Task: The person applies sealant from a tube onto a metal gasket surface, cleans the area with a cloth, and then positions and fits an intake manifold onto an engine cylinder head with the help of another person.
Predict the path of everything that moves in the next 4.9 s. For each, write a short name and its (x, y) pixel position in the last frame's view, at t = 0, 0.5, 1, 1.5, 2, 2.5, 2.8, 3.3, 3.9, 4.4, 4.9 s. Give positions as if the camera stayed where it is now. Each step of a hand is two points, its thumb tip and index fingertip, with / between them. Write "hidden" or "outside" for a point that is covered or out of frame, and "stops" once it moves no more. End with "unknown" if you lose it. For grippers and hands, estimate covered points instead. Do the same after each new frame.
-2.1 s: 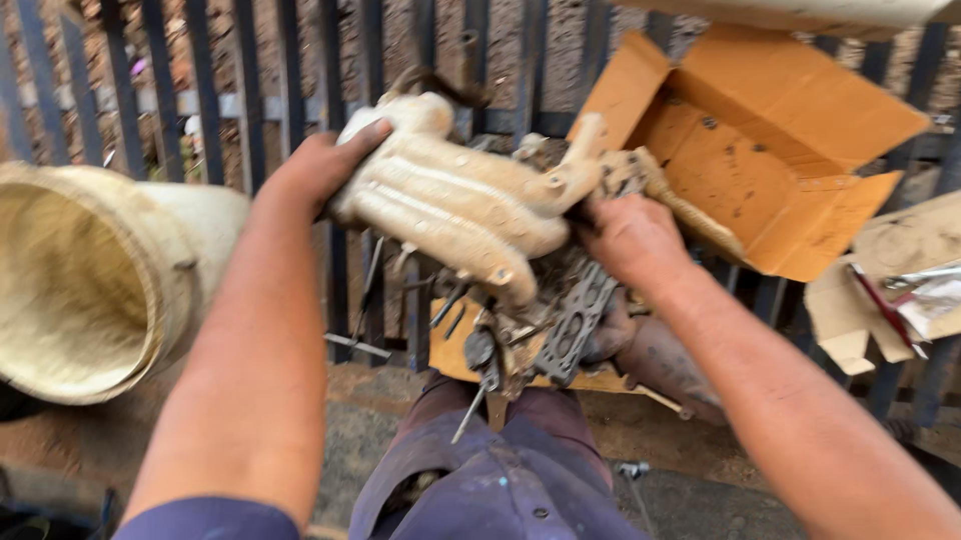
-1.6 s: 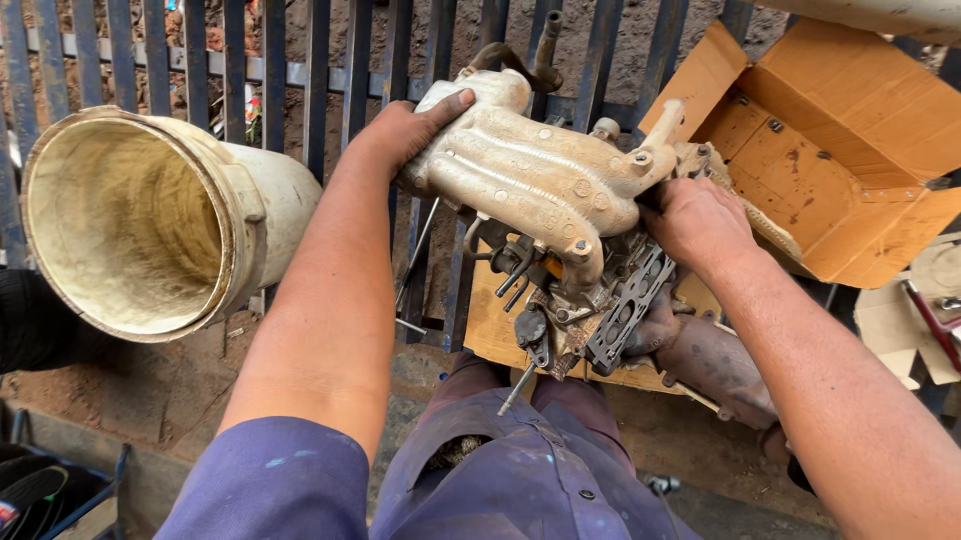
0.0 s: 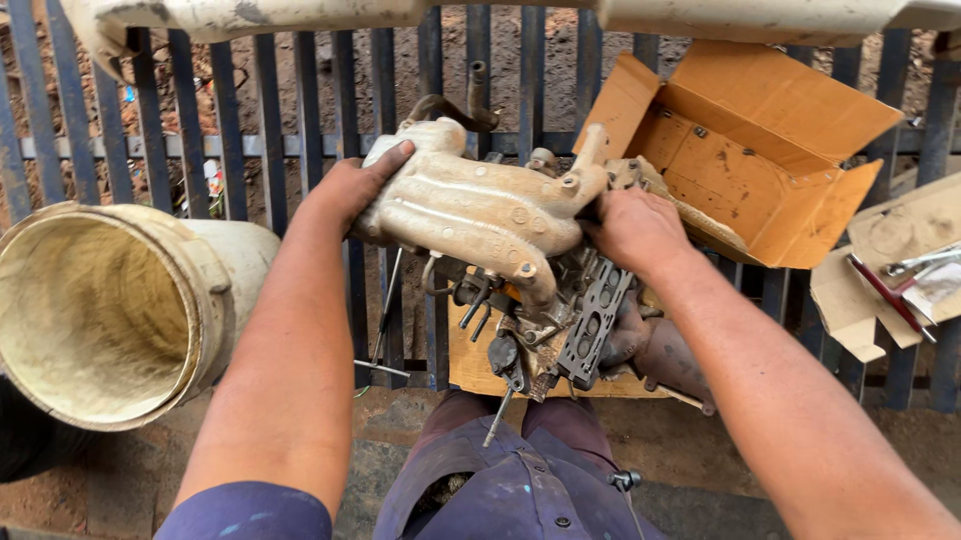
cylinder head with intake manifold assembly: (518, 240) (513, 242) (513, 240) (511, 245) (507, 245) (507, 246) (506, 247) (504, 252) (497, 258) (491, 261) (489, 264)
left hand: (419, 139)/(380, 172) (419, 138)/(372, 173) (416, 140)/(377, 176) (414, 143)/(368, 179) (412, 143)/(369, 179) (410, 145)/(372, 183) (410, 145)/(368, 179) (409, 147)/(367, 183) (407, 150)/(367, 182) (404, 151)/(358, 184) (404, 150)/(358, 182)
right hand: (572, 223)/(589, 217) (575, 224)/(601, 227) (589, 231)/(600, 222) (603, 218)/(603, 227) (598, 222)/(599, 232) (599, 222)/(600, 235) (598, 226)/(599, 237) (595, 238)/(597, 242) stops

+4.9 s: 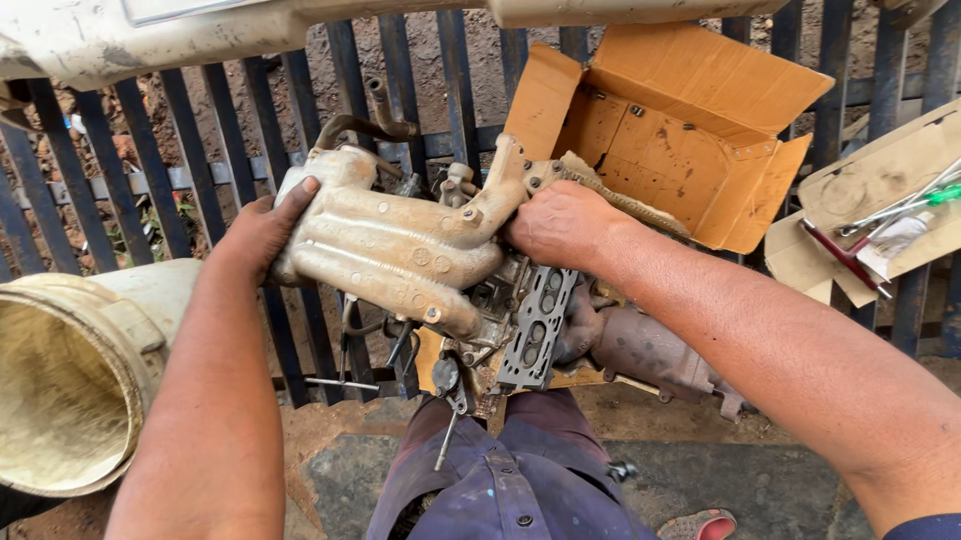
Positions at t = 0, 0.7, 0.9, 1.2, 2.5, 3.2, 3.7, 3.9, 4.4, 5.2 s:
cylinder head with intake manifold assembly: (429, 276) (435, 289) (437, 301) (443, 300) (467, 250) stops
left hand: (319, 172)/(288, 202) (313, 183)/(292, 207) (309, 188)/(299, 210) (309, 188)/(294, 208) (334, 162)/(312, 195) stops
right hand: (531, 237)/(539, 244) (608, 126)/(618, 120) (627, 104)/(636, 112) (613, 110)/(630, 103) (521, 289)/(524, 284) (519, 290)/(522, 286) (519, 278)/(518, 281) stops

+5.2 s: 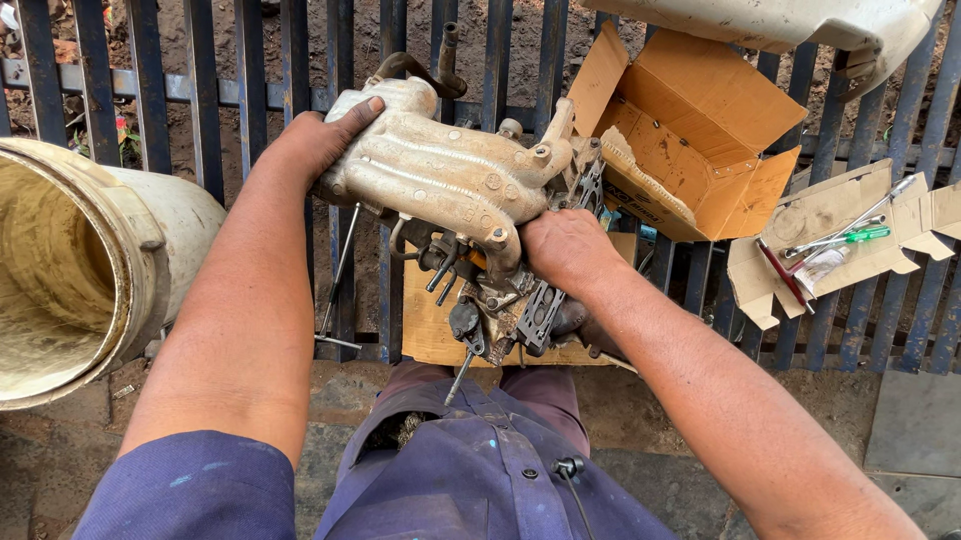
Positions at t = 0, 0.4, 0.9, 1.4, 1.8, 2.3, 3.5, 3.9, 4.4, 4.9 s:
cylinder head with intake manifold assembly: (490, 206) (489, 206) (489, 205) (489, 205) (488, 204) (482, 208) (487, 210) (491, 210) (512, 216) (502, 216)
left hand: (400, 89)/(339, 127) (399, 89)/(338, 126) (399, 89)/(336, 128) (402, 87)/(337, 124) (399, 91)/(339, 131) (400, 92)/(343, 132) (398, 91)/(334, 122) (395, 98)/(345, 122) (416, 216)/(343, 101) (404, 226)/(352, 100)
right hand: (537, 245)/(531, 249) (537, 244)/(530, 248) (535, 246)/(531, 248) (539, 240)/(533, 249) (537, 237)/(532, 251) (535, 237)/(534, 251) (535, 243)/(536, 254) (499, 285)/(504, 273) (283, 290)/(271, 259) (278, 352)/(267, 340)

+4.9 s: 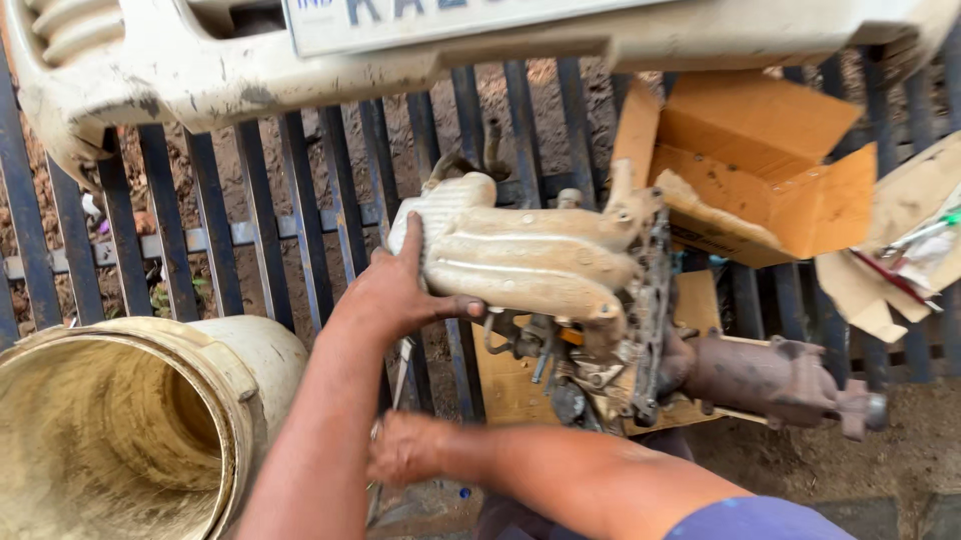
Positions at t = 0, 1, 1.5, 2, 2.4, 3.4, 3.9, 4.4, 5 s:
cylinder head with intake manifold assembly: (574, 285) (547, 275) (527, 296) (524, 304) (526, 308) (534, 300) (545, 290) (553, 288) (561, 286)
metal T-handle socket wrench: (401, 375) (750, 31) (546, 82) (534, 133) (515, 139) (524, 153) (528, 158) (515, 157) (529, 164)
left hand: (480, 317)/(405, 210) (471, 304)/(404, 199) (463, 315)/(397, 207) (461, 325)/(398, 210) (464, 324)/(399, 211) (469, 320)/(403, 207) (472, 317)/(402, 206) (481, 314)/(406, 205) (489, 314)/(408, 202)
right hand: (372, 471)/(358, 461) outside (547, 98)/(551, 92) (534, 149)/(536, 138) (520, 158)/(523, 155) (505, 184)/(501, 158) (505, 184)/(544, 41) (488, 123)/(505, 107) (503, 126)/(489, 138)

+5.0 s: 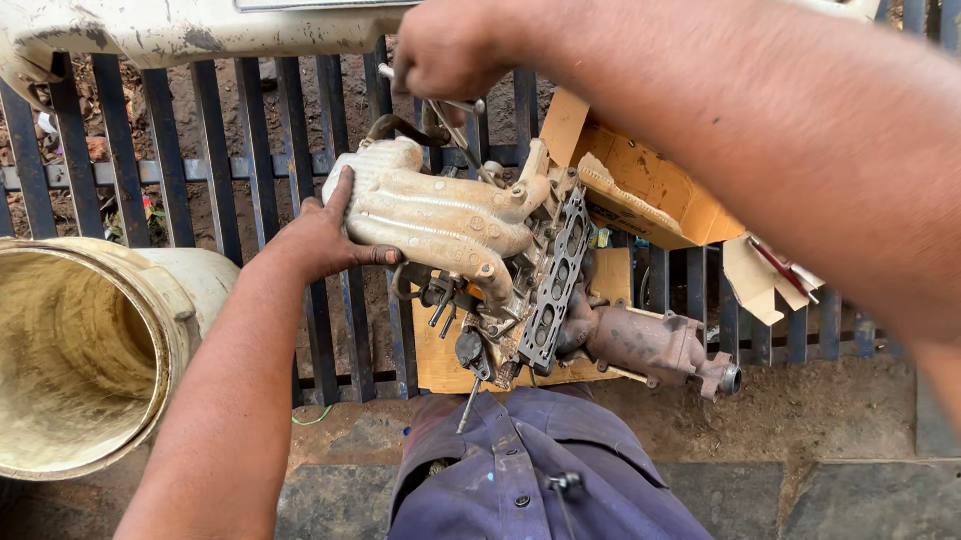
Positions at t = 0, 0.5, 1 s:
right hand: (423, 95)/(414, 103) (436, 120)/(471, 87) (424, 118)/(401, 116)

